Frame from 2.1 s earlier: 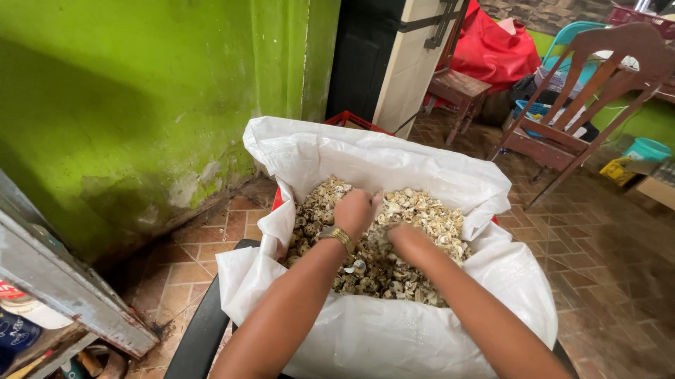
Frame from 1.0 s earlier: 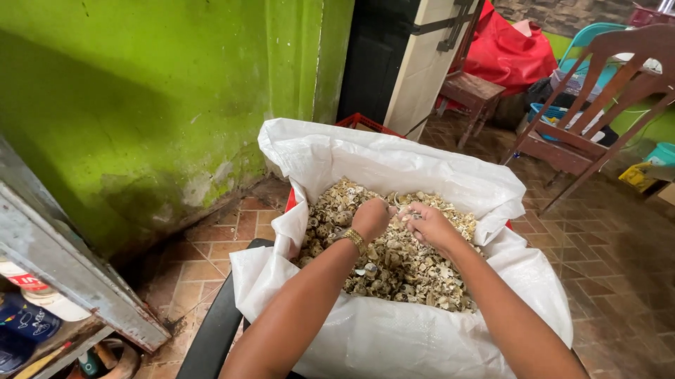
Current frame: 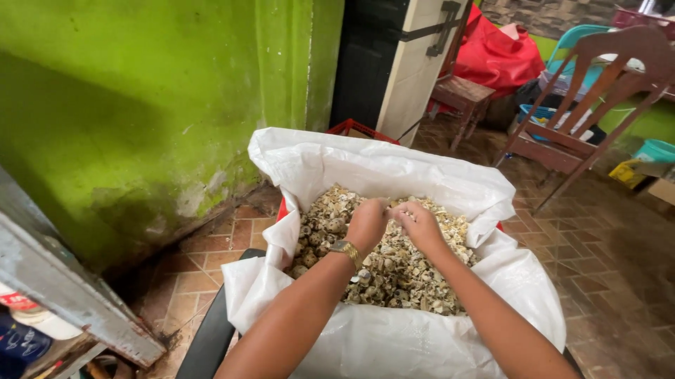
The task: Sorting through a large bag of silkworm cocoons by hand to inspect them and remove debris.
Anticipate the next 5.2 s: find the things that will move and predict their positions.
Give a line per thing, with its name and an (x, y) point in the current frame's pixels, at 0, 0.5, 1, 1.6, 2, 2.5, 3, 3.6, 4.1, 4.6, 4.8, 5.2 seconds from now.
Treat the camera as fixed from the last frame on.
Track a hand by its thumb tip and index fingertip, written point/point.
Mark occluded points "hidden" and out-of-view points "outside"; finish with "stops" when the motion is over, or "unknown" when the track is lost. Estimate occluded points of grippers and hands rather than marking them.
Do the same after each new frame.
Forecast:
handful of silkworm cocoons: (401, 215) (395, 220) (398, 220) (393, 214) (402, 214) (395, 211) (400, 200) (391, 203) (388, 208) (385, 199) (384, 201) (385, 206)
left hand: (396, 215)/(395, 217) (389, 210)/(387, 211) (389, 210)/(389, 219) (389, 209)/(391, 211) (398, 215)/(399, 215) (392, 205)/(394, 212) (395, 200)/(399, 207) (388, 208)/(392, 212) (387, 199)/(392, 215) (382, 197)/(387, 208) (381, 204)/(387, 215) (386, 198)/(388, 216)
right hand: (397, 215)/(393, 211) (397, 207)/(390, 204) (398, 209)/(390, 205) (399, 210)/(396, 206) (406, 205)/(404, 209) (388, 215)/(391, 212) (392, 201)/(394, 203) (390, 205)/(392, 204) (388, 206)/(390, 208) (382, 206)/(386, 203) (385, 207)/(391, 209) (386, 212)/(386, 213)

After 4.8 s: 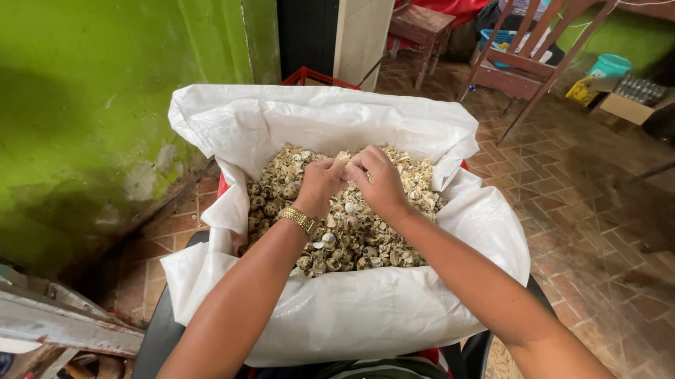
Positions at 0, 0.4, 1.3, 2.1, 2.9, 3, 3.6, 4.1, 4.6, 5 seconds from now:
handful of silkworm cocoons: hidden hidden hidden (358, 190) (360, 176) (366, 176) (364, 166) (366, 172) (361, 172) (368, 171)
left hand: (343, 162)/(352, 173) (347, 155)/(351, 175) (335, 183)/(341, 181) (356, 193)/(360, 194) (363, 173)/(363, 176) (367, 177)/(367, 178) (362, 171)/(362, 163) (372, 183)/(367, 177) (363, 170)/(363, 166) (368, 168)/(367, 169)
right hand: (345, 166)/(352, 167) (348, 171)/(349, 172) (357, 210)/(360, 217) (368, 192)/(363, 193) (363, 179)/(361, 182) (366, 175)/(366, 182) (366, 169)/(366, 163) (371, 168)/(367, 172) (365, 172)/(363, 166) (369, 164)/(362, 162)

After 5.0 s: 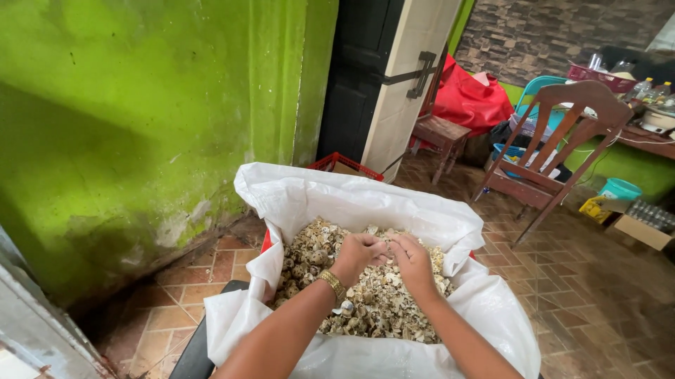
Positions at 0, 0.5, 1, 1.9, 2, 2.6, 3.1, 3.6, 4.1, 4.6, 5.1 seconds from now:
left hand: (387, 245)/(386, 246) (380, 241)/(381, 247) (390, 243)/(390, 251) (385, 241)/(391, 248) (384, 239)/(387, 245) (382, 227)/(394, 255) (383, 227)/(385, 239) (378, 234)/(381, 242) (383, 234)/(385, 242) (384, 238)/(384, 247) (388, 246)/(388, 250)
right hand: (390, 241)/(384, 238) (380, 246)/(382, 244) (386, 250)/(391, 253) (389, 238)/(386, 233) (383, 243)/(382, 227) (383, 244)/(385, 247) (376, 244)/(381, 236) (375, 244)/(378, 232) (383, 241)/(385, 238) (386, 243)/(385, 244) (390, 241)/(390, 243)

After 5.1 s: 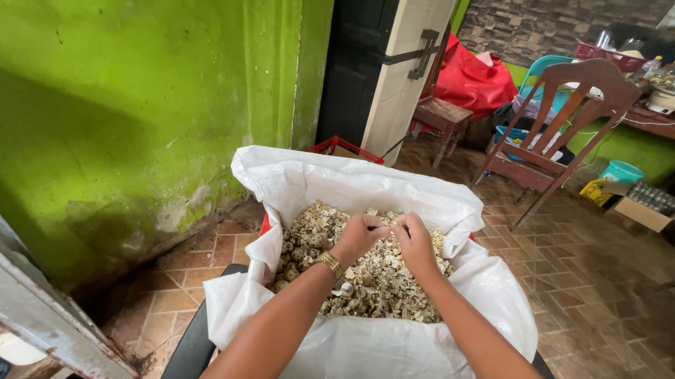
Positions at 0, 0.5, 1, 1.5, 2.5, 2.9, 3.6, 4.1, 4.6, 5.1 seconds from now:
left hand: (389, 230)/(389, 234) (383, 218)/(378, 235) (372, 265)/(361, 269) (368, 255)/(360, 265) (372, 242)/(362, 244) (377, 255)/(365, 254) (377, 261)/(369, 267) (377, 244)/(369, 243) (370, 233)/(367, 236) (386, 243)/(378, 247)
right hand: (391, 225)/(391, 227) (394, 225)/(399, 240) (381, 276)/(379, 275) (382, 273)/(380, 271) (389, 239)/(388, 232) (411, 316)/(401, 300) (401, 272)/(396, 260) (371, 226)/(380, 226) (376, 221)/(365, 215) (380, 221)/(376, 225)

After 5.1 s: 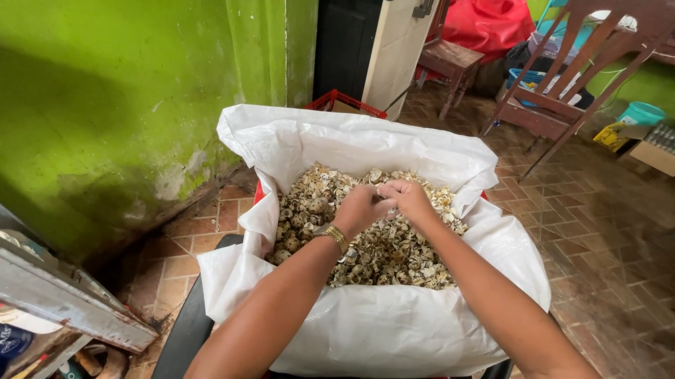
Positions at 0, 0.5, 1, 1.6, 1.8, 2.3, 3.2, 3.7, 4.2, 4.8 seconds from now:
handful of silkworm cocoons: (378, 195) (375, 186) (390, 183) (386, 183) (385, 181) (388, 185) (393, 186) (387, 182) stops
left hand: (389, 207)/(381, 212) (378, 188)/(378, 199) (386, 179)/(389, 196) (387, 181)/(386, 195) (383, 181)/(386, 192) (385, 181)/(388, 187) (390, 180)/(395, 186) (387, 173)/(391, 190) (385, 175)/(387, 190) (384, 177)/(384, 194)
right hand: (382, 185)/(377, 189) (378, 185)/(376, 174) (390, 176)/(385, 183) (391, 179)/(386, 186) (392, 178)/(385, 182) (392, 177)/(388, 185) (395, 174)/(389, 186) (389, 177)/(387, 189) (390, 173)/(384, 183) (388, 176)/(383, 181)

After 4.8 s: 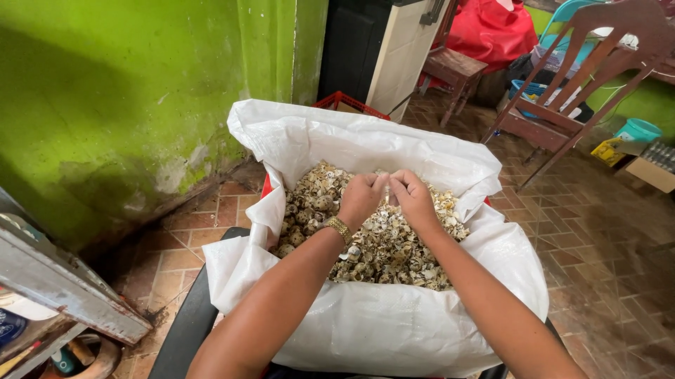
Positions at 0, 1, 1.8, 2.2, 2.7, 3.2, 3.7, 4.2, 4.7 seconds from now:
left hand: (388, 179)/(387, 196) (388, 182)/(387, 182) (383, 192)/(380, 189) (385, 217)/(378, 223) (382, 198)/(378, 188) (379, 192)/(377, 190) (375, 171)/(371, 179) (375, 173)/(375, 178) (392, 177)/(388, 181)
right hand: (393, 178)/(387, 183) (388, 181)/(389, 174) (398, 183)/(402, 179) (417, 288)/(416, 284) (380, 182)/(379, 182) (381, 182)/(382, 187) (372, 184)/(374, 175) (383, 178)/(382, 172) (387, 174)/(388, 179)

